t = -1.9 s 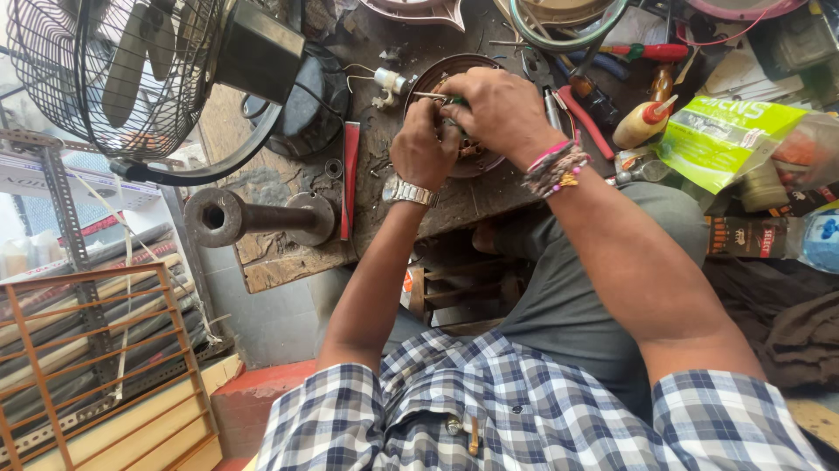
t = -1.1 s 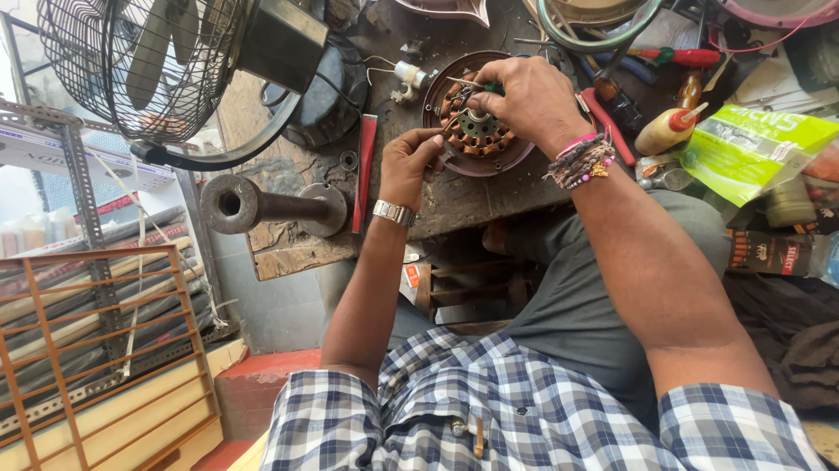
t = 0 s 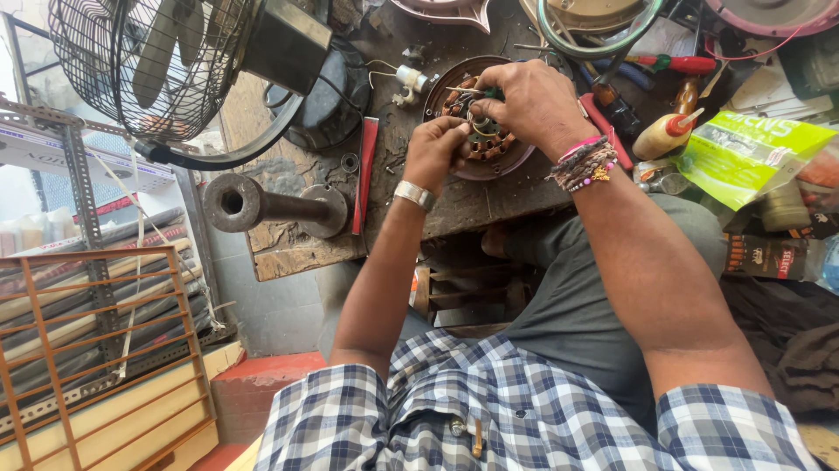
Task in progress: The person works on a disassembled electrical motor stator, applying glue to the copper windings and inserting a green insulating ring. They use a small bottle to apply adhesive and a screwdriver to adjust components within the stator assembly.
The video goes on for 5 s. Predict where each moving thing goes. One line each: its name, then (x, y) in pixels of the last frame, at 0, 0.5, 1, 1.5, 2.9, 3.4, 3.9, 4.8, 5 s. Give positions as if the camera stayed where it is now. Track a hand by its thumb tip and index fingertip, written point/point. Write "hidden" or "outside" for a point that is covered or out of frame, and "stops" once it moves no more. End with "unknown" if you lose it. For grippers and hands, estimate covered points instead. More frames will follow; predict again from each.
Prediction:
motor stator with copper windings in round maroon housing: (481, 118) (481, 118) (481, 116) (482, 114) (474, 141) (481, 138) (497, 124) stops
green-handled screwdriver: (488, 93) (488, 90) (487, 89) (486, 92) (539, 69) (583, 86) hidden hidden hidden
left hand: (466, 126)/(471, 127) (464, 135)/(471, 145) (481, 123)/(463, 117) (471, 136)/(472, 154) (421, 176)/(400, 161) (450, 179)/(422, 151) (472, 174)/(451, 158) (501, 104)/(494, 91) (491, 89)/(485, 77)
right hand: (473, 109)/(481, 91) (474, 106)/(484, 85) (475, 102)/(483, 85) (475, 101)/(485, 83) (534, 80)/(531, 65) (575, 111)/(601, 90) (565, 99)/(585, 83) (516, 105)/(524, 93) (504, 95)/(511, 88)

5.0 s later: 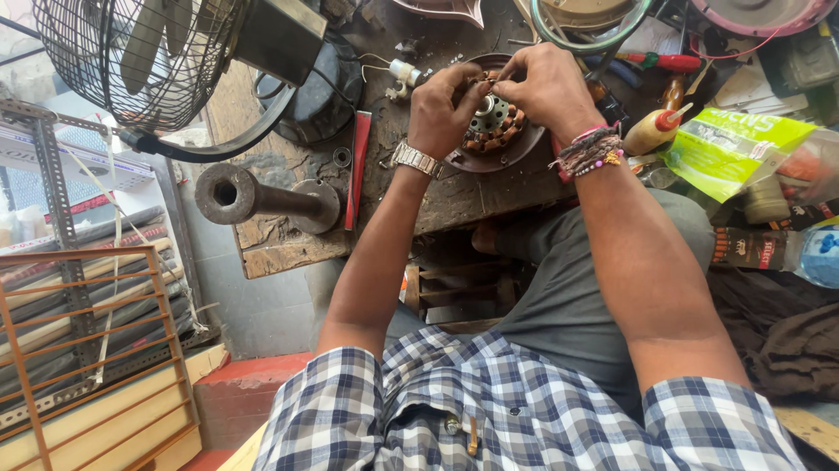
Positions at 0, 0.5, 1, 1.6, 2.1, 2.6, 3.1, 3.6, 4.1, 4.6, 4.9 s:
right hand: (498, 88)/(505, 82) (495, 75)/(495, 68) (493, 82)/(491, 76) (500, 106)/(494, 96) (491, 101)/(487, 94) (492, 101)/(489, 92) (490, 122)/(504, 101) (495, 94)/(494, 88) (493, 102)/(488, 95) (493, 104)/(498, 81) (490, 117)/(498, 102)

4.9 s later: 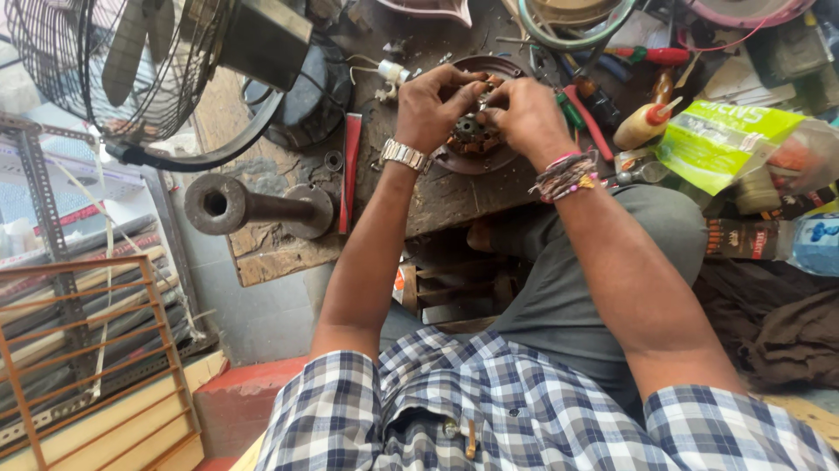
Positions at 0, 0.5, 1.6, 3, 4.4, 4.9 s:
left hand: (477, 84)/(476, 78) (477, 83)/(477, 77) (481, 121)/(458, 84) (476, 120)/(464, 84) (468, 114)/(464, 92) (470, 114)/(465, 97)
right hand: (480, 115)/(488, 101) (485, 98)/(480, 89) (500, 106)/(507, 90) (502, 111)/(506, 96) (507, 109)/(517, 98) (475, 87)/(482, 72)

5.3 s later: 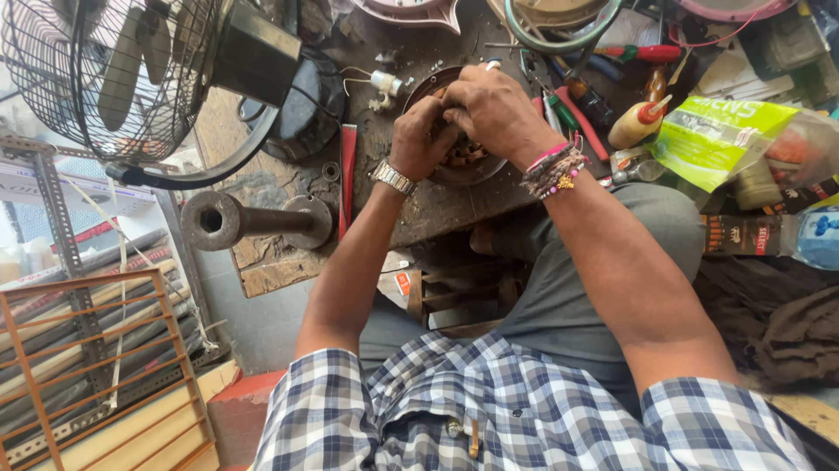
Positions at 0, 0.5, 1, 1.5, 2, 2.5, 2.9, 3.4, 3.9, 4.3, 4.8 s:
motor stator with copper windings in round maroon housing: (460, 127) (467, 121) (467, 121) (467, 121) (477, 116) (486, 101) (483, 103) (484, 106) (485, 105) (485, 106) (483, 113)
small squeeze bottle with red cap: (634, 124) (634, 124) (634, 124) (652, 118) (648, 70) (577, 48) (574, 50) (569, 58) (564, 66) stops
left hand: (455, 125)/(448, 106) (421, 125)/(413, 106) (474, 189)/(419, 143) (449, 175)/(444, 151) (451, 162)/(450, 147) (463, 144)/(460, 96) (454, 148)/(452, 81) (462, 163)/(462, 116) (465, 160)/(460, 98) (469, 158)/(462, 103) (459, 174)/(452, 141)
right hand: (446, 115)/(449, 102) (490, 63)/(498, 48) (514, 47)/(525, 33) (657, 142)/(682, 92) (631, 92)/(658, 48) (557, 75)/(588, 25) (544, 74)/(587, 27) (547, 82)/(576, 37) (542, 87)/(579, 39) (536, 92)/(578, 39) (546, 92)/(581, 36)

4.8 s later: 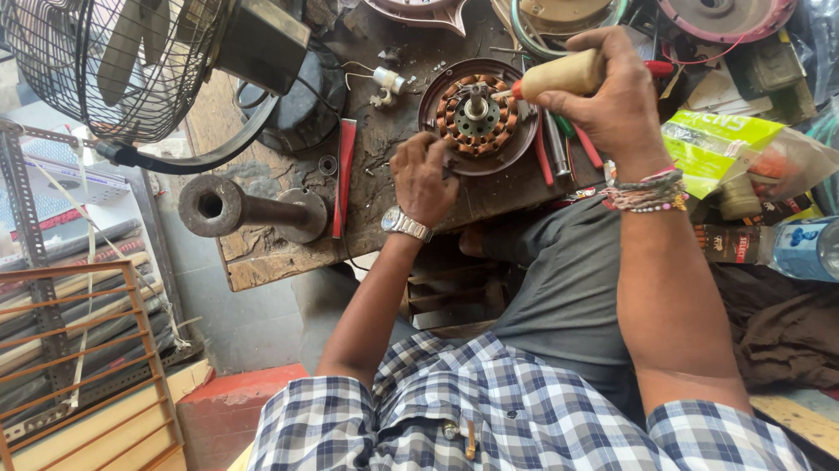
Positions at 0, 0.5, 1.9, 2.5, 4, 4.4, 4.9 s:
small squeeze bottle with red cap: (561, 76) (593, 39) (512, 70) (513, 70) (638, 38) (648, 58) (630, 93)
left hand: (451, 175)/(446, 142) (425, 103)/(420, 112) (458, 59)/(435, 51) (462, 56)/(439, 50) (435, 144)/(407, 120) (422, 129)/(408, 127) (415, 133)/(410, 128)
right hand: (541, 99)/(577, 47) (580, 35)/(624, 10) (491, 93)/(522, 37) (490, 95)/(520, 41) (645, 33)/(683, 15) (657, 60)/(676, 42) (622, 115)/(655, 70)

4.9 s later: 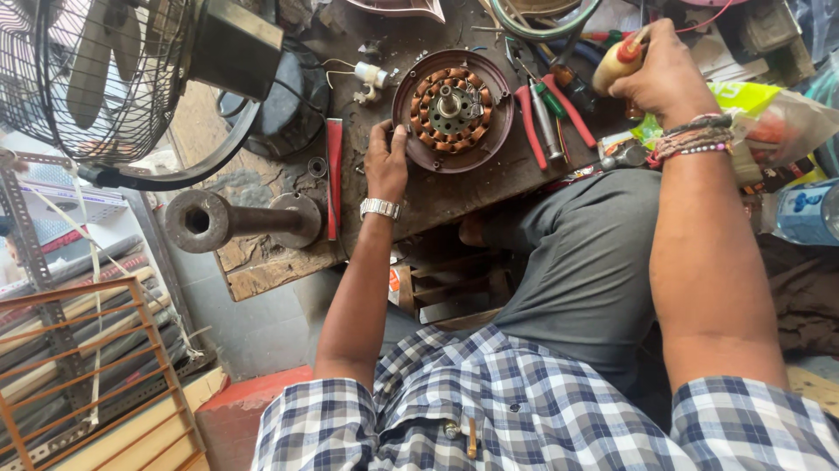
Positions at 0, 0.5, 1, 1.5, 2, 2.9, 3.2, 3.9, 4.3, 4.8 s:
right hand: (612, 89)/(643, 39) (461, 102)/(449, 58) (444, 104)/(442, 90) (446, 74)/(481, 53) (478, 48)/(485, 45) (486, 45)/(492, 40) (482, 48)/(492, 42) (483, 51)/(492, 46) (452, 102)/(440, 52) (438, 107)/(434, 89)

